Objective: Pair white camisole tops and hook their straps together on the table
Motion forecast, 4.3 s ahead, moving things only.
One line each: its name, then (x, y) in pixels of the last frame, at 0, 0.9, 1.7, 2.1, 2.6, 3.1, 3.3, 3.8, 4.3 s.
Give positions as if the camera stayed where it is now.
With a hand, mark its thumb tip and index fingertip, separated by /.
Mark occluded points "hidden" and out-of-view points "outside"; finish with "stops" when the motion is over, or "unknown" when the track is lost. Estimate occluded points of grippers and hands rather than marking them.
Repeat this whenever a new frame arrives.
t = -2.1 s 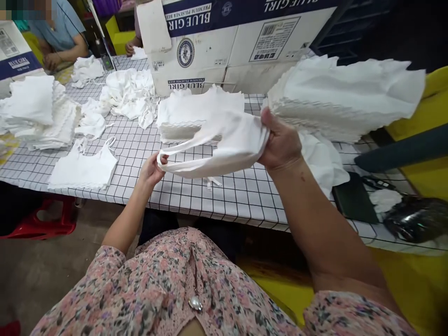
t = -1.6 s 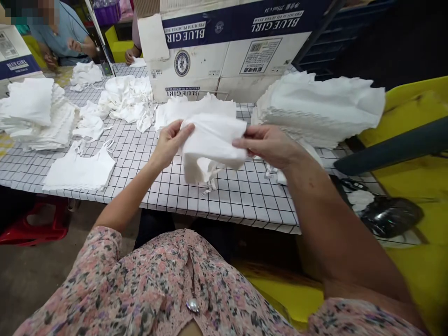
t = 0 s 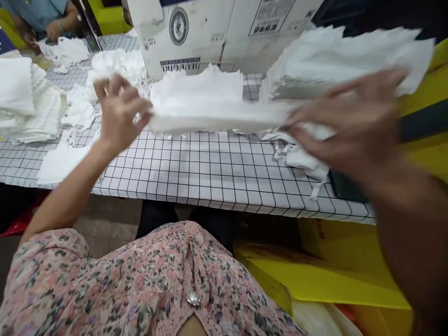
white camisole top: (218, 116) (202, 182) (195, 182) (206, 180) (201, 183) (199, 181) (198, 179) (201, 173) (202, 173)
left hand: (154, 118)/(151, 111) (173, 174)/(169, 172) (161, 171)/(155, 173) (170, 160)/(164, 157) (174, 148)/(173, 147) (175, 150)/(170, 137) (177, 150)/(172, 139) (178, 137)/(179, 144) (189, 148)/(185, 154)
right hand: (269, 144)/(269, 148) (229, 176)/(233, 175) (232, 176)/(236, 181) (236, 172)/(242, 171) (182, 145)/(181, 149) (165, 144)/(176, 142) (172, 124)/(180, 128) (183, 131)/(178, 131) (187, 151)/(179, 150)

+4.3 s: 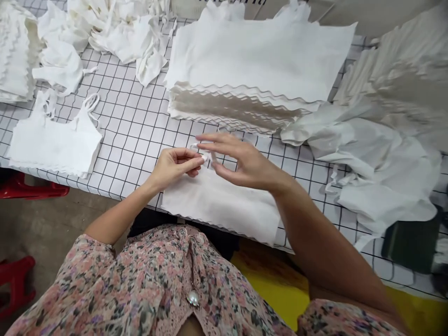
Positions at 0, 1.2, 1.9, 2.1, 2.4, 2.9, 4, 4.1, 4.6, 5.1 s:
white camisole top: (221, 201) (226, 202) (226, 205) (226, 205) (226, 205) (226, 204) (219, 193) (222, 198) (226, 197) (228, 196)
left hand: (212, 162)/(202, 163) (211, 182)/(205, 184) (212, 183)/(205, 185) (212, 183)/(205, 185) (213, 183)/(206, 185) (211, 187)/(204, 187) (162, 199)/(164, 199) (166, 202)/(170, 197) (205, 172)/(214, 163) (284, 143)/(258, 152)
right hand: (206, 160)/(194, 154) (217, 176)/(214, 182) (218, 176)/(218, 185) (216, 176)/(216, 183) (216, 175)/(218, 184) (214, 174)/(216, 179) (268, 218)/(270, 228) (265, 216)/(266, 216) (270, 171)/(265, 164) (268, 149)/(255, 156)

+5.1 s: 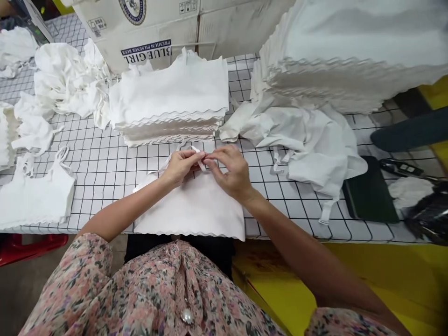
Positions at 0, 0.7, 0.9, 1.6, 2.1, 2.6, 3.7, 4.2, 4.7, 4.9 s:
left hand: (212, 152)/(204, 161) (209, 164)/(210, 169) (213, 153)/(215, 151) (226, 172)/(218, 176) (209, 188)/(206, 186) (212, 195)/(209, 196) (216, 198)/(211, 199) stops
right hand: (207, 158)/(205, 165) (241, 127)/(234, 131) (236, 136)/(227, 132) (218, 170)/(215, 170) (220, 178)/(221, 183) (218, 191)/(220, 195) (213, 197)/(218, 199) (219, 194)/(220, 199) (222, 193)/(223, 197) (217, 189)/(223, 200)

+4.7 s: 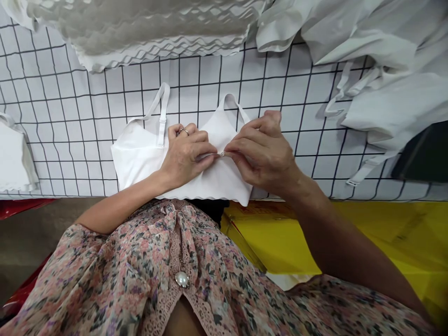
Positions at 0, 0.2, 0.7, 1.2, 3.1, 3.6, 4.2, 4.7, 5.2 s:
white camisole top: (189, 175) (189, 174) (188, 166) (183, 166) (174, 156) stops
white camisole top: hidden hidden hidden hidden outside outside hidden hidden (195, 137)
left hand: (216, 151)/(213, 155) (216, 150)/(212, 154) (213, 148)/(208, 148) (184, 180)/(184, 145) (124, 148)/(112, 113) unknown
right hand: (227, 148)/(226, 153) (221, 143)/(226, 156) (229, 84)/(243, 83) (195, 179)/(196, 141) outside/(442, 99) unknown

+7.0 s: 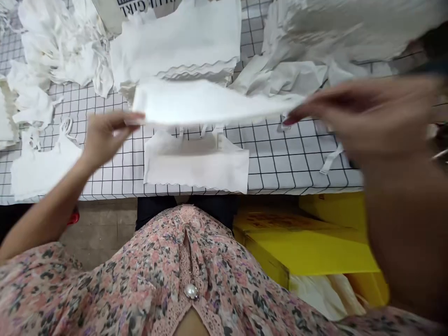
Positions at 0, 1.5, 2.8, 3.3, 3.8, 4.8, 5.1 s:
white camisole top: (206, 103) (195, 167) (188, 163) (187, 165) (194, 166) (200, 173) (200, 174)
left hand: (137, 120)/(139, 119) (150, 142)/(153, 137) (158, 120)/(158, 118) (168, 123)/(169, 127) (179, 154)/(176, 148) (191, 155)/(186, 160) (193, 155)/(187, 161)
right hand: (271, 125)/(277, 122) (229, 170)/(236, 141) (172, 83)/(167, 86) (170, 120)/(158, 111) (183, 136)/(182, 140) (189, 153)/(191, 155) (191, 152)/(195, 158)

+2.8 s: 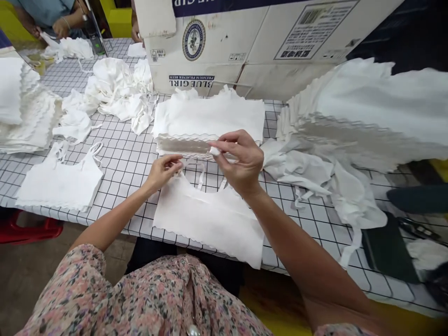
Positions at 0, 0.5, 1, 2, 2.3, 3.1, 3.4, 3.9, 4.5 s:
white camisole top: (209, 217) (209, 221) (211, 220) (215, 228) (215, 229) (213, 215) (212, 214) (212, 218) (217, 220)
left hand: (186, 166)/(185, 162) (201, 177)/(197, 177) (197, 200)/(194, 194) (207, 204)/(201, 207) (210, 205)/(201, 209) (185, 198)/(181, 195) (167, 194)/(160, 190) (162, 199)/(158, 202) (169, 202)/(169, 202)
right hand: (213, 146)/(206, 146) (201, 172)/(190, 161) (207, 187)/(205, 191) (207, 204)/(208, 206) (209, 203)/(211, 209) (193, 163)/(193, 164) (252, 198)/(261, 210) (249, 232)/(258, 243) (262, 238)/(268, 245)

